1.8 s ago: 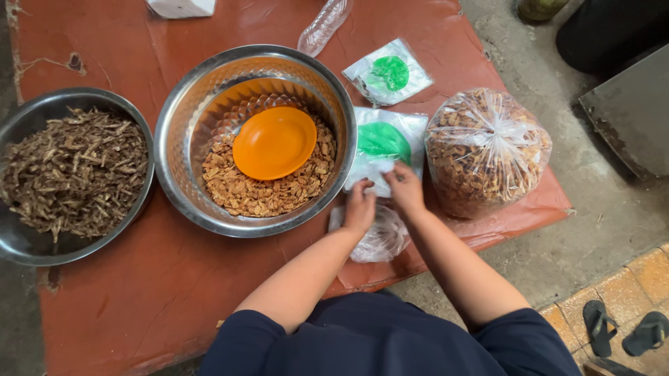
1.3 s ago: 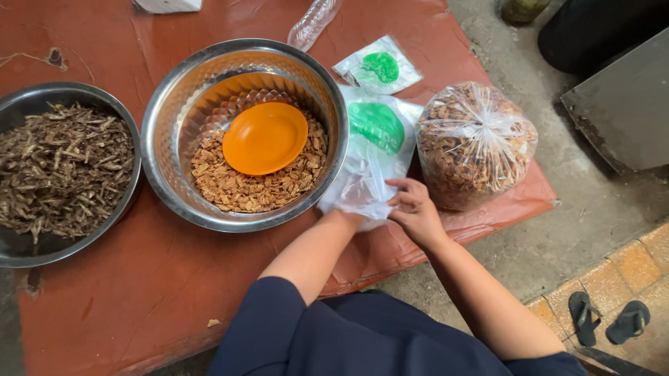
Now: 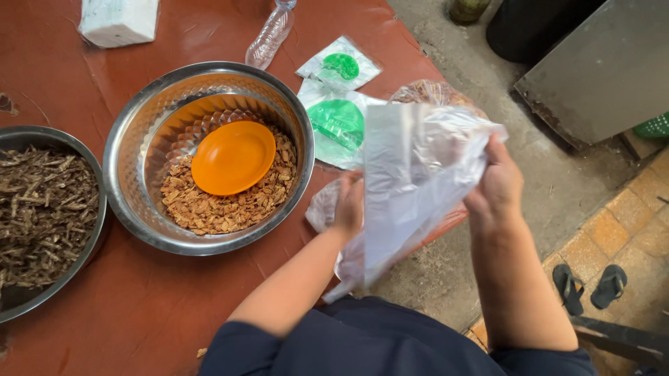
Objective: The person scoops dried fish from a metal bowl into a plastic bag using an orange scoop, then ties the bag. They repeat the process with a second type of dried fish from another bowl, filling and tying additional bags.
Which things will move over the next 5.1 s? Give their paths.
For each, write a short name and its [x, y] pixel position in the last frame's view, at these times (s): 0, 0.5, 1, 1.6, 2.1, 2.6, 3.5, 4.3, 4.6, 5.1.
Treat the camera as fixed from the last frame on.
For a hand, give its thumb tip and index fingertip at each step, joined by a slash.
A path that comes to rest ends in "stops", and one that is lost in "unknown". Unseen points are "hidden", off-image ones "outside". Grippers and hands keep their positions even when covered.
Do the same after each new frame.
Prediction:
clear plastic bag: [408, 188] [321, 238] [80, 262] [159, 303] [161, 302] [215, 299] [211, 313] [240, 316] [264, 287] [248, 288]
left hand: [373, 184]/[363, 169] [264, 227]/[276, 221] outside/[3, 299] [93, 357]/[64, 366] [198, 320]/[203, 319] [161, 305]/[164, 302] [125, 293]/[160, 289] [203, 308]/[199, 285] [198, 297]/[197, 268] [162, 302]/[189, 274]
right hand: [495, 136]/[471, 124] [381, 200]/[380, 178] [228, 314]/[209, 295] [212, 306]/[217, 280] [211, 332]/[214, 316] [275, 282]/[285, 273] [294, 321]/[293, 297] [279, 281]/[280, 271] [335, 262]/[323, 253] [343, 256]/[313, 249]

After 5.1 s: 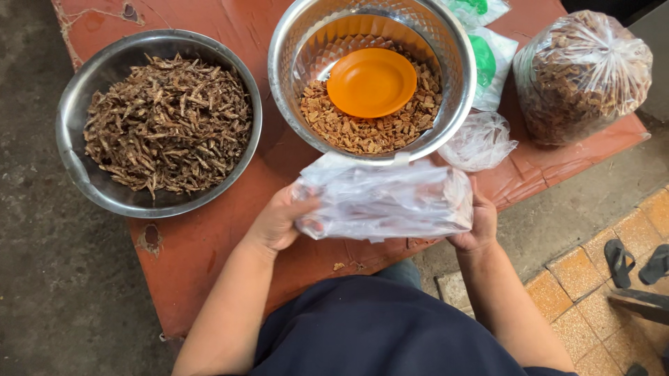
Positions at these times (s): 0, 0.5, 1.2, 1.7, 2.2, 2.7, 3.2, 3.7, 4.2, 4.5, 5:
clear plastic bag: [384, 201] [389, 225] [372, 204] [357, 215] [342, 215] [319, 219] [303, 237] [313, 230] [321, 223] [340, 222] [369, 217]
clear plastic bag: hidden hidden hidden hidden [416, 167] [615, 70] [482, 56] [467, 56] [485, 59] stops
left hand: [320, 200]/[326, 184] [326, 224]/[325, 200] [325, 246]/[344, 227] [307, 210]/[286, 214] [303, 204]/[286, 202] [247, 220]/[246, 198] [246, 249]/[241, 223] [257, 246]/[254, 216] [265, 222]/[267, 201] [311, 231]/[313, 191] [317, 221]/[314, 183]
right hand: [472, 178]/[439, 171] [474, 180]/[451, 184] [415, 199]/[408, 189] [425, 294]/[409, 280] [442, 189]/[437, 175] outside [448, 66]/[454, 70] [439, 89]/[462, 70] [412, 127]/[405, 133] [344, 224]/[345, 197] [406, 218]/[375, 184]

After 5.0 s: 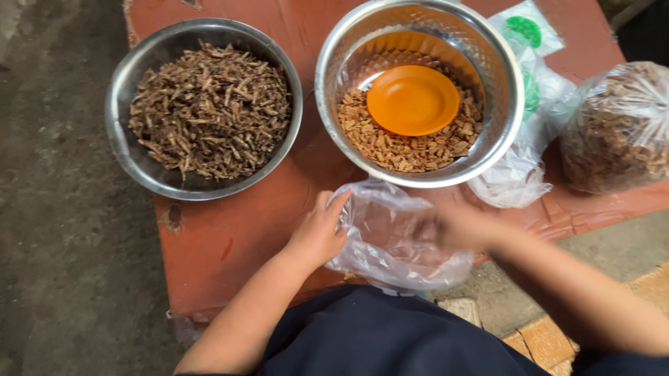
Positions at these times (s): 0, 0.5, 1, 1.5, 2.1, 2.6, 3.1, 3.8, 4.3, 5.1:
orange plastic plate scoop: [413, 100] [401, 97] [399, 98] [393, 102] [425, 86] [423, 54] [432, 50] [403, 83] [394, 99] [407, 92]
clear plastic bag: [395, 236] [387, 232] [394, 230] [390, 217] [385, 210] [405, 204] [405, 204] [405, 204] [405, 204] [403, 209]
left hand: [343, 231]/[347, 193] [332, 233]/[339, 199] [340, 231]/[348, 199] [335, 223]/[345, 197] [336, 212]/[342, 184] [358, 167]/[357, 170] [360, 168]/[358, 170] [361, 167]/[359, 167] [361, 168]/[358, 169] [350, 207]/[352, 196]
right hand: [431, 242]/[404, 203] [427, 107]/[452, 83] [417, 94]/[426, 62] [389, 82]/[388, 59] [434, 70]/[417, 55] [452, 69]/[430, 45] [462, 38]/[455, 27] [423, 66]/[429, 65] [406, 91]/[408, 94] [443, 77]/[439, 84]

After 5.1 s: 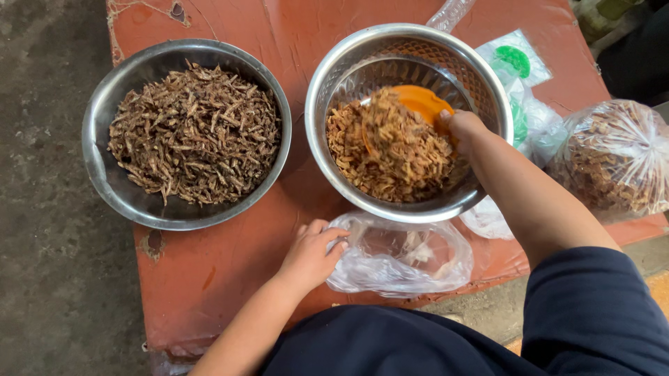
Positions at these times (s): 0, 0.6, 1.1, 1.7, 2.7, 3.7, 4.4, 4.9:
orange plastic plate scoop: [408, 125] [424, 121] [435, 125] [412, 143] [387, 235] [454, 135] [355, 111] [399, 81]
clear plastic bag: [398, 255] [397, 271] [385, 260] [377, 255] [371, 268] [359, 248] stops
left hand: [344, 246]/[346, 234] [333, 262]/[349, 248] [366, 282]/[336, 246] [367, 263]/[323, 226] [358, 279]/[321, 235] [335, 205]/[320, 193] [327, 184]/[314, 175] [333, 185]/[318, 175]
right hand: [444, 112]/[440, 117] [467, 121]/[462, 124] [474, 130]/[466, 125] [456, 136]/[444, 131] [424, 236]/[416, 212] [488, 161]/[495, 124] [369, 120]/[344, 108] [404, 94]/[393, 78]

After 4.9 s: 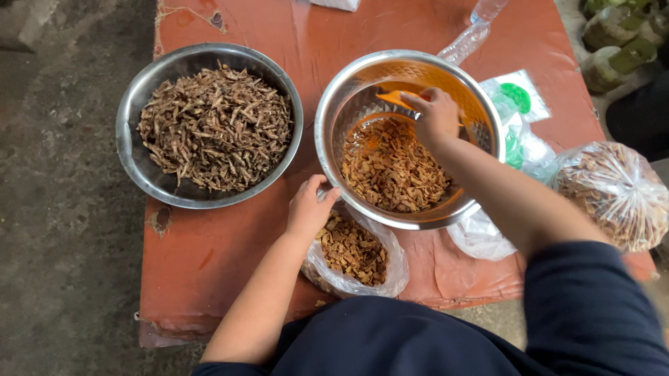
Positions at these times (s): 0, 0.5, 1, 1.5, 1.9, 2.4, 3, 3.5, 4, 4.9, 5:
orange plastic plate scoop: [408, 102] [412, 139] [414, 96] [411, 120] [390, 153] [391, 165] [386, 164] [396, 152] [418, 154] [399, 209] [398, 211]
clear plastic bag: [354, 253] [354, 253] [354, 253] [354, 253] [354, 253] [354, 253] [354, 253] [354, 253] [363, 250] [365, 261] [368, 264]
left hand: [338, 191]/[325, 181] [341, 194]/[322, 180] [354, 206]/[320, 167] [357, 205]/[321, 164] [358, 205]/[323, 165] [357, 205]/[323, 164] [356, 204]/[322, 164] [358, 207]/[324, 166] [336, 231]/[326, 213] [334, 266]/[321, 211] [336, 267]/[321, 211]
right hand: [411, 114]/[403, 99] [438, 137]/[415, 124] [436, 85]/[426, 69] [423, 94]/[426, 78] [402, 138]/[407, 125] [402, 150]/[414, 144] [402, 145]/[404, 147] [424, 132]/[424, 130] [450, 136]/[445, 133] [436, 191]/[434, 184] [436, 194]/[434, 188]

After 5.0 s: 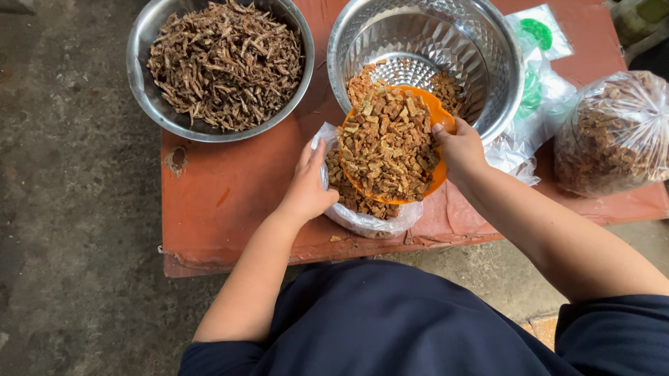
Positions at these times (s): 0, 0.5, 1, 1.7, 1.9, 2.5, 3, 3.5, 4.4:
orange plastic plate scoop: [396, 144] [379, 155] [369, 161] [479, 39] [431, 31] [420, 93] [377, 73] [417, 53] [441, 54]
clear plastic bag: [366, 198] [369, 199] [360, 184] [354, 180] [358, 191] stops
left hand: [333, 195]/[319, 139] [340, 185]/[317, 125] [332, 185]/[313, 125] [322, 144]/[315, 116] [360, 144]/[348, 112] [364, 145]/[345, 115] stops
right hand: [435, 123]/[434, 119] [413, 148]/[413, 133] [406, 183]/[394, 161] [502, 44]/[503, 10] [443, 24]/[445, 29] [450, 88]/[438, 61] [373, 90]/[358, 75] [426, 62]/[398, 54] [473, 42]/[471, 22]

